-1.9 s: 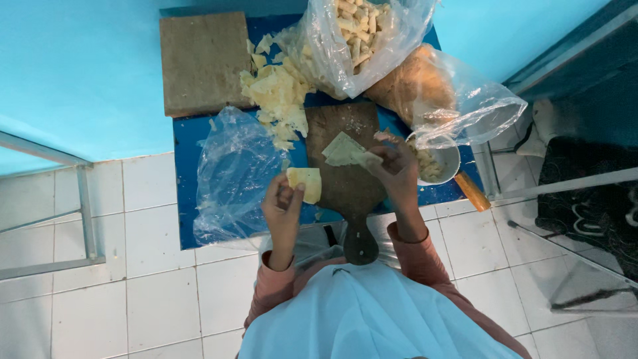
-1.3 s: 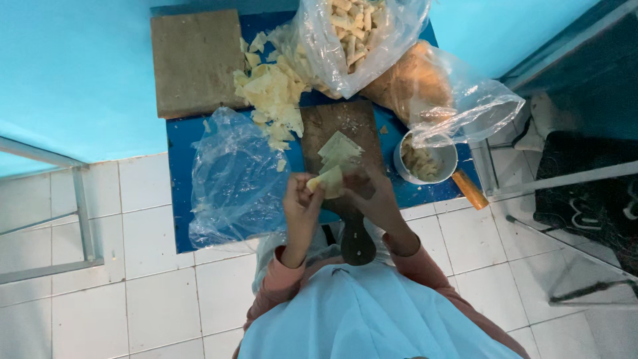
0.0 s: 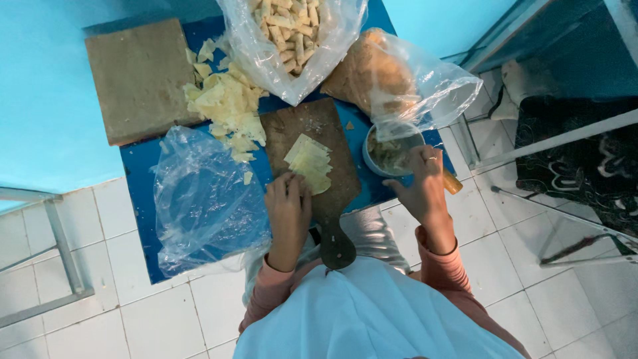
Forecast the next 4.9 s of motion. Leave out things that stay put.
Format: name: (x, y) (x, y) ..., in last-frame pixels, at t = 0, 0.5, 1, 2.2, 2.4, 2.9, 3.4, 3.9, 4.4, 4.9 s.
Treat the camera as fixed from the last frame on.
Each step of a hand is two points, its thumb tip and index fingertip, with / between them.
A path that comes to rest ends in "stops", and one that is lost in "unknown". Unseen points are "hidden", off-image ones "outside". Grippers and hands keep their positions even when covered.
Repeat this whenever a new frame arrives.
small white plastic spoon: hidden hidden hidden hidden hidden (435, 106) (405, 89) (413, 90) (443, 104) (351, 172)
left hand: (308, 191)/(302, 176) (312, 191)/(309, 175) (316, 188)/(314, 174) (319, 186)/(315, 173) (318, 183)/(312, 167) (307, 185)/(289, 174) (298, 181)/(290, 172) (305, 182)/(299, 176) stops
right hand: (386, 184)/(399, 157) (333, 180)/(315, 163) (342, 163)/(326, 140) (343, 142)/(315, 120) (360, 142)/(335, 113) (426, 110)/(435, 95) (402, 95)/(405, 78) (421, 96)/(421, 73) (468, 106)/(474, 91) (382, 166)/(384, 153)

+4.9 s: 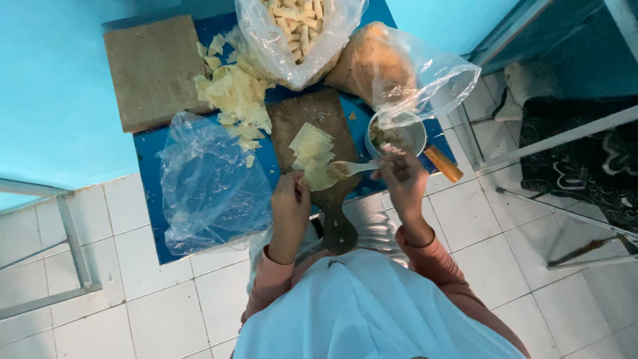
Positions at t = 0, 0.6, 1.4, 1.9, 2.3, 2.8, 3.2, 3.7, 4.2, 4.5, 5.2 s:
pale yellow pastry wrapper: (320, 177) (324, 177) (320, 177) (321, 176) (320, 175) (316, 172) (318, 177) (316, 174) (318, 166) (314, 166) (311, 161)
small white plastic spoon: (355, 168) (335, 172) (399, 149) hidden hidden hidden hidden hidden hidden hidden hidden
left hand: (305, 180)/(302, 174) (316, 177)/(303, 165) (304, 183)/(295, 169) (306, 183)/(299, 173) (311, 185)/(306, 181) (315, 189)/(315, 183) (315, 194)/(318, 183) (315, 197)/(320, 183) (312, 183)/(312, 179) (313, 180)/(313, 176) (307, 179)/(311, 173)
right hand: (385, 162)/(387, 148) (362, 170)/(360, 158) (431, 156)/(440, 142) (392, 149)/(402, 139) (334, 183)/(340, 159) (328, 184)/(333, 163) (328, 197)/(327, 171) (328, 194)/(323, 174) (329, 183)/(323, 155) (329, 190)/(320, 172) (326, 181)/(314, 160)

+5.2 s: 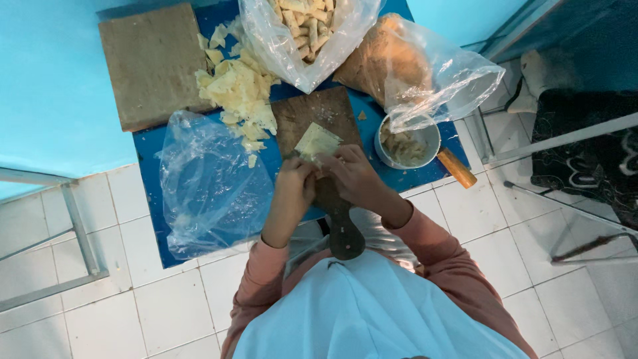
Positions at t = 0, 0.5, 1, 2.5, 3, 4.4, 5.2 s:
pale yellow pastry wrapper: (318, 164) (319, 164) (316, 159) (357, 5) hidden hidden hidden
pale yellow pastry wrapper: hidden hidden hidden (324, 148) (322, 149) (322, 165) (322, 168)
small white plastic spoon: hidden hidden hidden hidden hidden (449, 96) (339, 164)
left hand: (312, 175)/(316, 169) (316, 173)/(316, 168) (310, 165)/(313, 160) (304, 156)/(300, 146) (308, 156)/(297, 151) (309, 168)/(305, 164) (309, 168)/(303, 165)
right hand: (331, 177)/(319, 156) (326, 173)/(317, 154) (329, 168)/(316, 149) (374, 41)/outside (454, 110)/(455, 95) (478, 92)/(484, 81) (363, 162)/(364, 155)

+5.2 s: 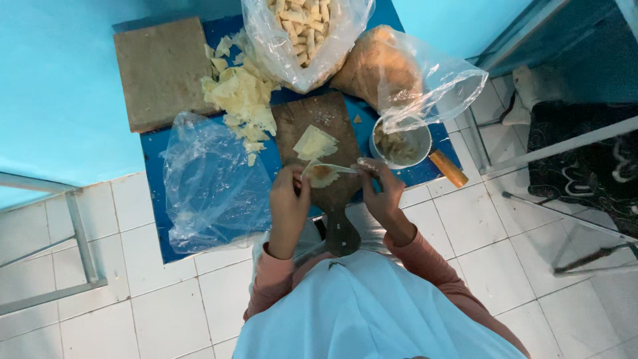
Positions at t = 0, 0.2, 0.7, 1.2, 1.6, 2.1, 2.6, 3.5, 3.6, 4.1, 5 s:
small white plastic spoon: (337, 170) (333, 170) (332, 173) (377, 157) (445, 106) stops
left hand: (308, 175)/(303, 171) (317, 175)/(303, 167) (315, 178)/(303, 166) (304, 181)/(298, 172) (307, 181)/(300, 171) (307, 181)/(308, 177) (315, 187)/(314, 180) (317, 197)/(316, 183) (318, 196)/(317, 182) (314, 188)/(317, 180) (314, 191)/(317, 181)
right hand: (361, 169)/(362, 161) (360, 172)/(363, 166) (362, 178)/(362, 173) (413, 164)/(423, 155) (462, 121)/(491, 105) (335, 182)/(338, 160) (334, 183)/(342, 156) (329, 194)/(318, 173) (328, 192)/(320, 171) (327, 184)/(325, 165) (325, 185)/(321, 163)

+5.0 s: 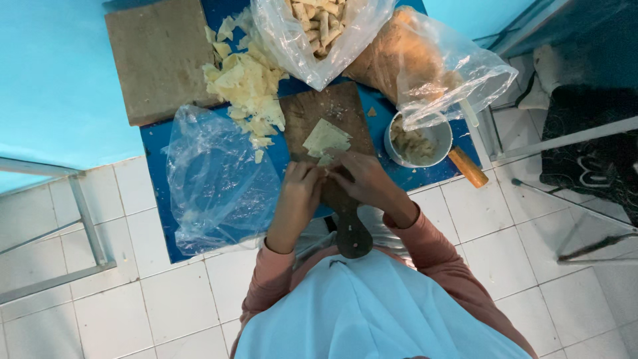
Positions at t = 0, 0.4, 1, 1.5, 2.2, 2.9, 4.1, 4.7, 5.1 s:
pale yellow pastry wrapper: (326, 164) (321, 160) (322, 157) (320, 147) (416, 100) hidden hidden hidden hidden
pale yellow pastry wrapper: (326, 138) (326, 138) (326, 138) (326, 138) (326, 135) (324, 136) (328, 159) (328, 166) (329, 167)
small white plastic spoon: (464, 102) (464, 102) (464, 102) (464, 102) (459, 98) (455, 95) (439, 88) (417, 143) (350, 166)
left hand: (321, 181)/(324, 172) (318, 173)/(322, 166) (317, 168)/(319, 161) (313, 157)/(311, 143) (317, 152)/(308, 139) (312, 147)/(306, 144) (316, 164)/(312, 149) (314, 170)/(309, 155) (314, 168)/(309, 155)
right hand: (333, 175)/(328, 153) (336, 166)/(323, 149) (334, 167)/(324, 147) (331, 156)/(330, 137) (400, 100)/(437, 69) (450, 99)/(461, 89) (447, 79)/(463, 60) (437, 140)/(456, 136) (363, 161)/(376, 157)

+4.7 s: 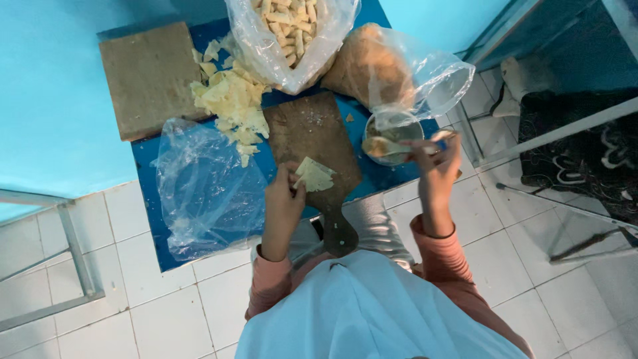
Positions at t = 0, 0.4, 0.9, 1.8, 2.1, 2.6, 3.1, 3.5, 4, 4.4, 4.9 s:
small white plastic spoon: (397, 148) (337, 175) (330, 178) hidden hidden hidden hidden hidden hidden hidden hidden
left hand: (302, 181)/(297, 167) (302, 179)/(296, 167) (310, 179)/(297, 166) (302, 186)/(294, 170) (302, 186)/(298, 183) (308, 192)/(309, 183) (315, 191)/(313, 184) (319, 188)/(317, 181) (317, 189)/(319, 181) (311, 197)/(314, 187) (313, 198)/(314, 187)
right hand: (417, 145)/(433, 140) (350, 171)/(362, 166) (351, 175)/(362, 170) (443, 99)/(469, 94) (342, 180)/(350, 164) (330, 189)/(338, 169) (333, 191)/(339, 168) (329, 188)/(333, 169) (329, 189)/(335, 169) (325, 199)/(326, 180) (322, 194)/(325, 172)

